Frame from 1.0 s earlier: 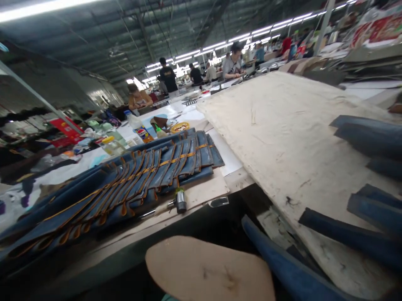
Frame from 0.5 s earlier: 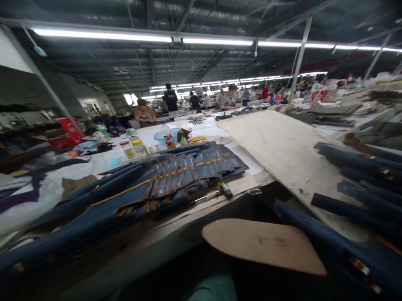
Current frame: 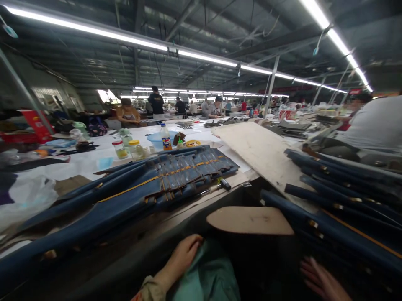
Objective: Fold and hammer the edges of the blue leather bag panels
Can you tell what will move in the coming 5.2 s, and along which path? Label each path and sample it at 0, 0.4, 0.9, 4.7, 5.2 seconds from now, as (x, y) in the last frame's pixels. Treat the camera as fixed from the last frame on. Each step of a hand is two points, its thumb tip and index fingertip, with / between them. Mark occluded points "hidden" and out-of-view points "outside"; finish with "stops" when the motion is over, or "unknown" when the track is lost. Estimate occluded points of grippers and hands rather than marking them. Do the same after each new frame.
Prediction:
tan wooden board with a tapered end: (251, 220) (247, 219) (254, 227) (262, 228) (262, 228)
left hand: (202, 240)/(203, 237) (224, 213)/(225, 206) (231, 209)/(231, 210) unknown
right hand: (307, 254)/(300, 254) (275, 215)/(275, 223) (295, 240)/(295, 250) unknown

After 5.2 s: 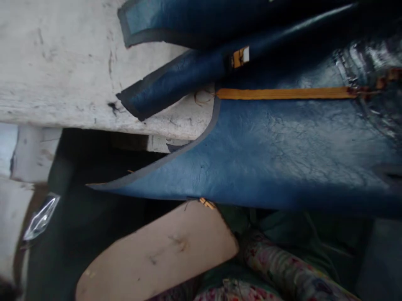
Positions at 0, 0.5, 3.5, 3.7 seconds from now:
tan wooden board with a tapered end: (160, 255) (160, 255) (155, 198) (154, 229)

